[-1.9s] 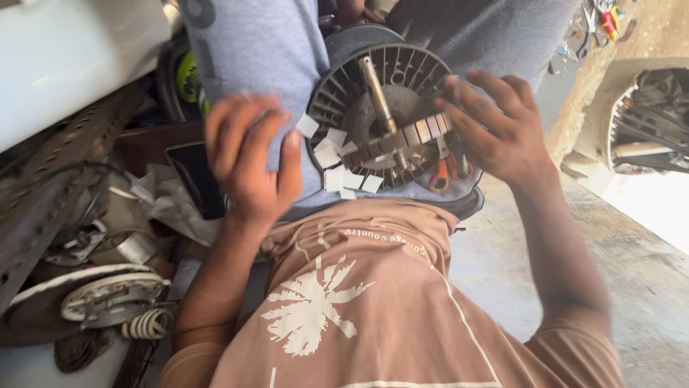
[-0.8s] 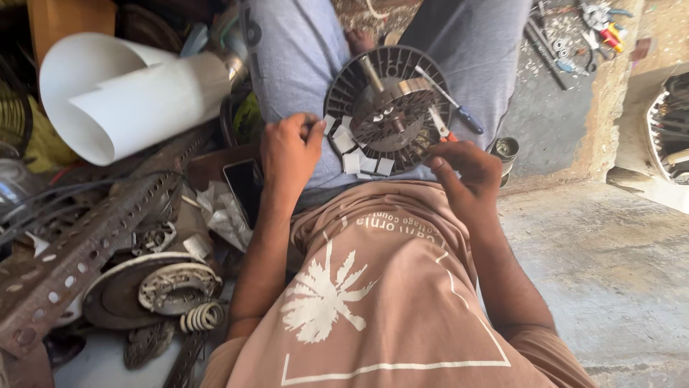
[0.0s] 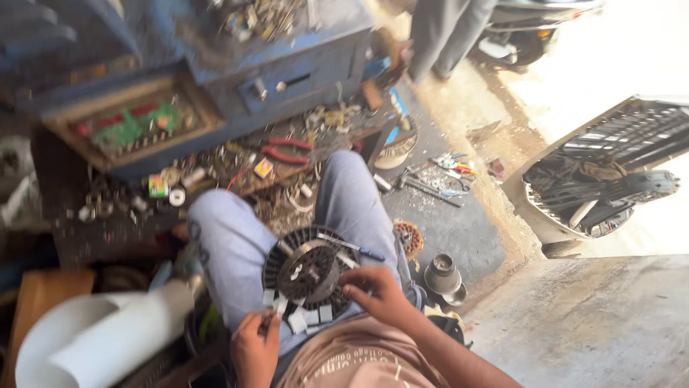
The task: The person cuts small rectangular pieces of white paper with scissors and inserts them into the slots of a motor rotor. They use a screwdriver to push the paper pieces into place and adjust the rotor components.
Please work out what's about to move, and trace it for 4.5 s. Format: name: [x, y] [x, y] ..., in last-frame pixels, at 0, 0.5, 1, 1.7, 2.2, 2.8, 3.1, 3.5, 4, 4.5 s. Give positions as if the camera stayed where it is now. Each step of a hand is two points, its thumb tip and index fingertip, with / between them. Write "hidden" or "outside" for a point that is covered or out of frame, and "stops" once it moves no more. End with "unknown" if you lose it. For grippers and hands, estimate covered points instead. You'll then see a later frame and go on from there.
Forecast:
small white paper piece: [281, 306] [267, 280] [292, 291] [338, 312] [348, 321] [355, 323] [359, 329] [360, 329] [360, 333] [361, 328]
left hand: [278, 317]/[272, 318] [275, 284]/[267, 280] [299, 327]/[294, 323] [330, 309]/[333, 315] [345, 321]/[340, 322] [354, 325]/[346, 327] [358, 331]/[349, 332] [359, 333]/[351, 331] [361, 334]/[352, 334] [353, 321]/[349, 324]
right hand: [347, 291]/[343, 283] [335, 298]/[334, 290] [309, 315]/[310, 311] [349, 301]/[344, 302] [353, 314]/[349, 314] [361, 320]/[357, 319] [367, 322]/[359, 324] [366, 328]/[363, 328] [363, 331]/[361, 330] [346, 337]/[346, 325]

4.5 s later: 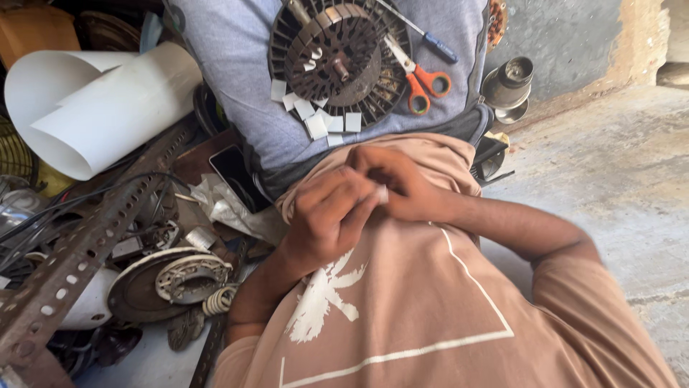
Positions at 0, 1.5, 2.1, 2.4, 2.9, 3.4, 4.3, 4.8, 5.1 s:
small white paper piece: [382, 194] [362, 179] [362, 178] [358, 176] [350, 171] hidden hidden hidden hidden
left hand: [373, 188]/[366, 189] [362, 183]/[359, 185] [361, 181]/[358, 179] [358, 171]/[353, 171] [343, 169]/[341, 171] [356, 205]/[345, 202] [374, 374]/[361, 367] [332, 275]/[320, 265] [335, 220]/[323, 215]
right hand: [361, 198]/[364, 183] [368, 181]/[366, 181] [369, 179]/[365, 176] [374, 175]/[365, 165] [369, 181]/[359, 169] [368, 196]/[367, 184] outside [362, 287]/[355, 274] [352, 225]/[347, 205]

